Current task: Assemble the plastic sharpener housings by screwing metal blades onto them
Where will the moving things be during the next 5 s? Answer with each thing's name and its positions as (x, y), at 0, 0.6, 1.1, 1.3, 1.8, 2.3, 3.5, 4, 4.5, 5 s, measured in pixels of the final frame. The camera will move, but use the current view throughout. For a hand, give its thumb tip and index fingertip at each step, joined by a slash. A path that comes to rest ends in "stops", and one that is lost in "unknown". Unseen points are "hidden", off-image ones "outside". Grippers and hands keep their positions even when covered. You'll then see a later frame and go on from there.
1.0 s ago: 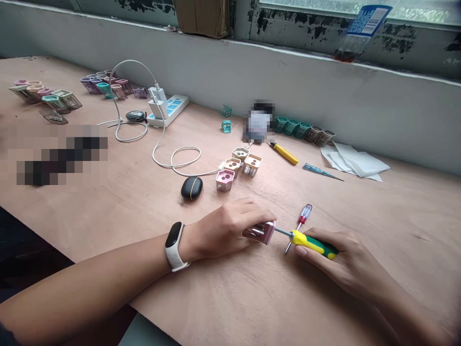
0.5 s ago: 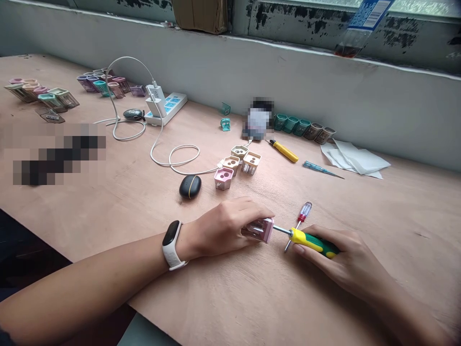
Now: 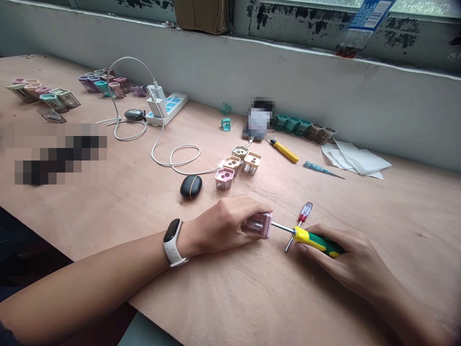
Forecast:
green and yellow screwdriver: (312, 240) (306, 242) (304, 244) (305, 246) (308, 249) stops
left hand: (260, 232)/(273, 213) (268, 241)/(272, 212) (270, 246)/(273, 216) (272, 249)/(274, 219) (274, 252)/(273, 221) (274, 255)/(275, 223) (272, 252)/(274, 220) (271, 248)/(274, 216) stops
right hand: (299, 245)/(299, 236) (298, 246)/(297, 236) (293, 249)/(293, 242) (293, 251)/(294, 247) (294, 254)/(296, 255) (297, 259)/(302, 262) (295, 257)/(298, 257) (295, 252)/(294, 250) (297, 252)/(296, 249) (295, 255)/(295, 245)

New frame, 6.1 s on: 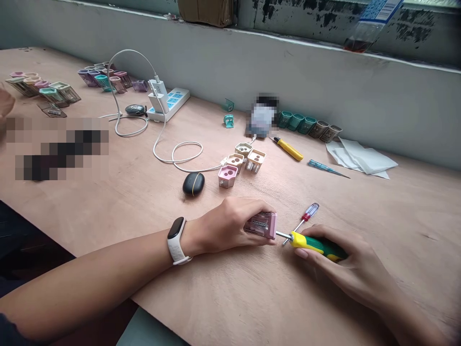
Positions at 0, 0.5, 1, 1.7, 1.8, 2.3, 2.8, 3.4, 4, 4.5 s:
green and yellow screwdriver: (310, 245) (311, 249) (312, 248) (325, 241) (331, 234) (341, 208) (337, 209) (338, 208) (337, 208) (347, 213)
pink rectangular sharpener lid with blade holder: (271, 226) (272, 229) (275, 231) (269, 225) (268, 225) (264, 219) (261, 217) (259, 221) (255, 214) (264, 229)
clear tinted sharpener container: (257, 225) (259, 227) (260, 230) (255, 223) (255, 222) (253, 218) (251, 218) (249, 225) (247, 218) (255, 235)
left hand: (277, 248)/(276, 220) (278, 251)/(277, 223) (276, 246)/(283, 221) (272, 239)/(276, 213) (267, 234)/(276, 213) (269, 233)/(272, 213) (256, 232)/(269, 212) (256, 236)/(261, 227) (255, 224)/(248, 218) (264, 243)/(258, 230)
right hand: (298, 250)/(297, 239) (297, 252)/(294, 248) (302, 251)/(304, 263) (315, 242)/(312, 240) (323, 233)/(320, 229) (335, 211)/(337, 206) (335, 212)/(337, 205) (335, 212)/(337, 205) (333, 210)/(337, 204) (279, 247)/(272, 245)

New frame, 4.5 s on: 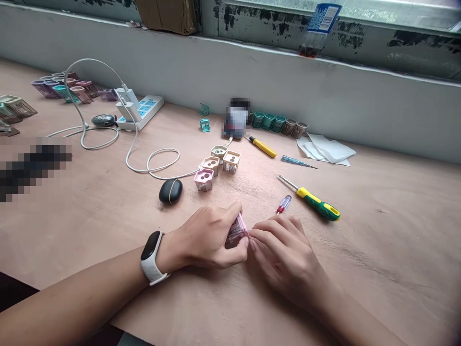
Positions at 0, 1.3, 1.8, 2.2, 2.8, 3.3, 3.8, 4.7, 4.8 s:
pink rectangular sharpener lid with blade holder: (242, 226) (249, 216) (256, 226) (255, 226) (254, 225) (254, 225) (254, 225) (256, 222) (258, 220)
clear tinted sharpener container: (235, 233) (239, 221) (235, 219) (236, 210) (235, 198) (237, 200) (230, 191) (220, 184) (215, 178)
pink hexagonal sharpener: (204, 180) (204, 180) (204, 180) (204, 180) (204, 180) (204, 180) (204, 180) (193, 174) (196, 175)
left hand: (243, 239)/(237, 228) (250, 228)/(237, 223) (247, 229)/(240, 219) (236, 219)/(246, 197) (224, 204)/(250, 203) (227, 208)/(253, 209) (221, 198)/(247, 188) (220, 189)/(231, 175) (220, 190)/(232, 186)
right hand: (255, 241)/(249, 240) (257, 230)/(256, 230) (270, 219)/(267, 223) (262, 230)/(261, 218) (259, 230)/(256, 218) (258, 231)/(256, 218) (258, 231)/(256, 218) (256, 225)/(256, 216) (258, 223)/(258, 213)

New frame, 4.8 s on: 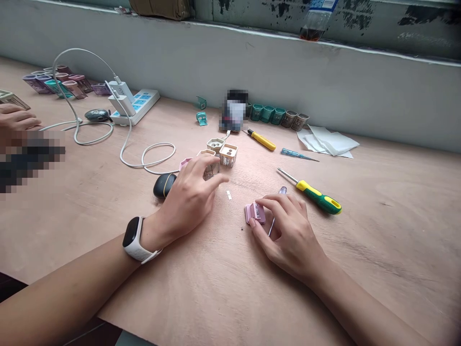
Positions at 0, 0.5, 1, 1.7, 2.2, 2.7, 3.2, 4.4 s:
small metal blade: (229, 195) (229, 195) (230, 196) (234, 196) (237, 214) (238, 216) hidden (250, 215)
left hand: (216, 184)/(228, 179) (226, 197)/(230, 195) (231, 199)/(229, 193) (227, 198)/(230, 203) (237, 216)/(241, 206) (240, 219)/(241, 213) (238, 219)/(238, 217) (252, 213)/(262, 209)

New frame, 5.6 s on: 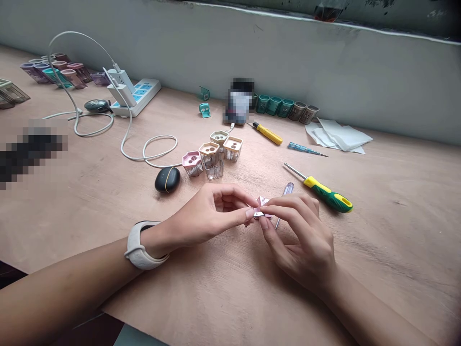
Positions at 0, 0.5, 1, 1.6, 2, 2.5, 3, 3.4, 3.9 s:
clear tinted sharpener container: (214, 167) (214, 167) (214, 167) (214, 167) (214, 167) (214, 167) (224, 177) (229, 180) (230, 179)
left hand: (261, 214)/(262, 209) (260, 216)/(262, 215) (260, 212)/(260, 210) (226, 177)/(220, 190) (210, 168)/(206, 145) (210, 173)/(216, 152) (220, 180)/(228, 168) (224, 183)/(234, 173) (225, 184)/(235, 170)

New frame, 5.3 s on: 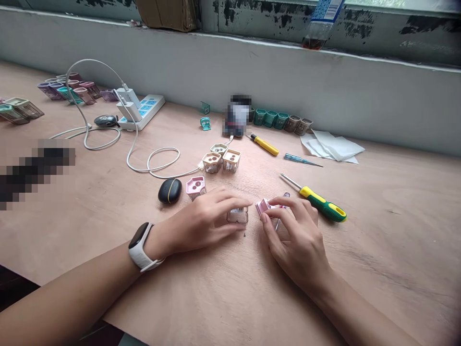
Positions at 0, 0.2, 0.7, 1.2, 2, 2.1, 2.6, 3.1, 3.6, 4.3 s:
small screwdriver with clear and red handle: (281, 214) (281, 214) (281, 214) (281, 214) (281, 214) (281, 214) (280, 217) (295, 206) (300, 208) (294, 213)
pink rectangular sharpener lid with blade holder: (264, 209) (265, 209) (266, 209) (266, 209) (250, 225) (249, 225) (240, 213) (235, 213) (235, 214) (240, 212)
clear tinted sharpener container: (237, 215) (235, 206) (230, 193) (231, 195) (231, 184) stops
left hand: (242, 226)/(258, 206) (239, 215)/(250, 192) (232, 199)/(239, 184) (227, 203)/(238, 183) (245, 232)/(256, 210) (243, 229)/(254, 214) (236, 215)/(242, 208) (224, 210)/(245, 200) (227, 219)/(249, 205) (235, 220)/(252, 201)
right hand: (267, 215)/(265, 216) (267, 215)/(266, 217) (262, 222)/(258, 220) (267, 214)/(270, 203) (265, 237)/(256, 230) (268, 231)/(263, 219) (277, 205)/(283, 196) (296, 200)/(307, 174) (297, 199)/(307, 178) (288, 199)/(296, 183)

